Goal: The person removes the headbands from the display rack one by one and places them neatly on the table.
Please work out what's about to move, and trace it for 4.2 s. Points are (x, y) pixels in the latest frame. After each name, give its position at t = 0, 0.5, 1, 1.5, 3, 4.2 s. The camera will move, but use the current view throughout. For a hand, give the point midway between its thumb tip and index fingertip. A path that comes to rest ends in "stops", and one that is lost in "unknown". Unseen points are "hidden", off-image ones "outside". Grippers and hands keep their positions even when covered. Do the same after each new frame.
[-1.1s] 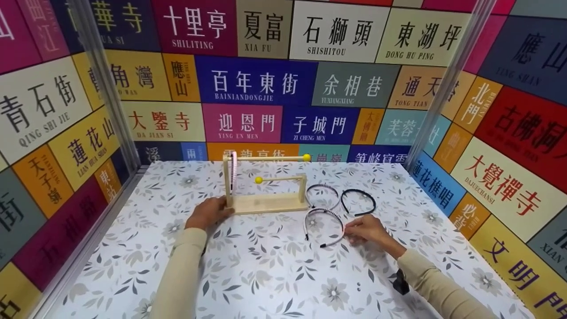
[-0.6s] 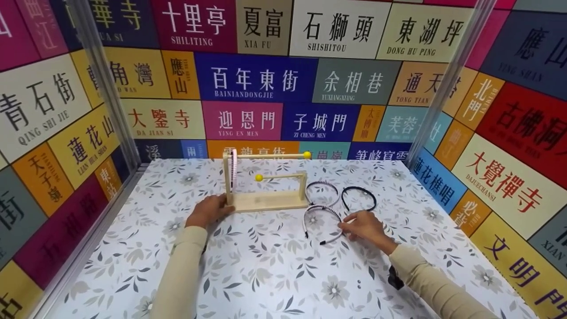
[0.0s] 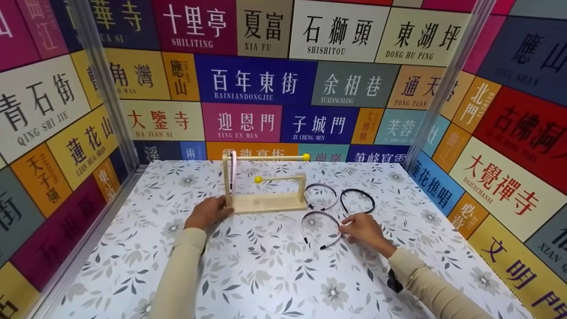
right hand: (345, 222) (342, 207) (319, 195) (297, 187) (240, 177) (242, 176)

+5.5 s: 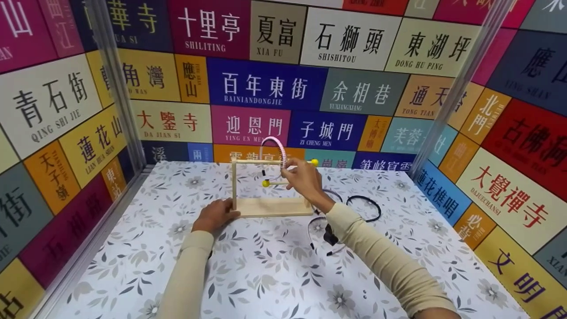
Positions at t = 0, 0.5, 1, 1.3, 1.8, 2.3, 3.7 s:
pink and white toothed headband: (274, 157) (297, 152) (317, 151) (326, 152) (345, 161) (368, 192) (368, 240)
right hand: (288, 165) (311, 160) (332, 159) (343, 160) (365, 169) (392, 196) (394, 244)

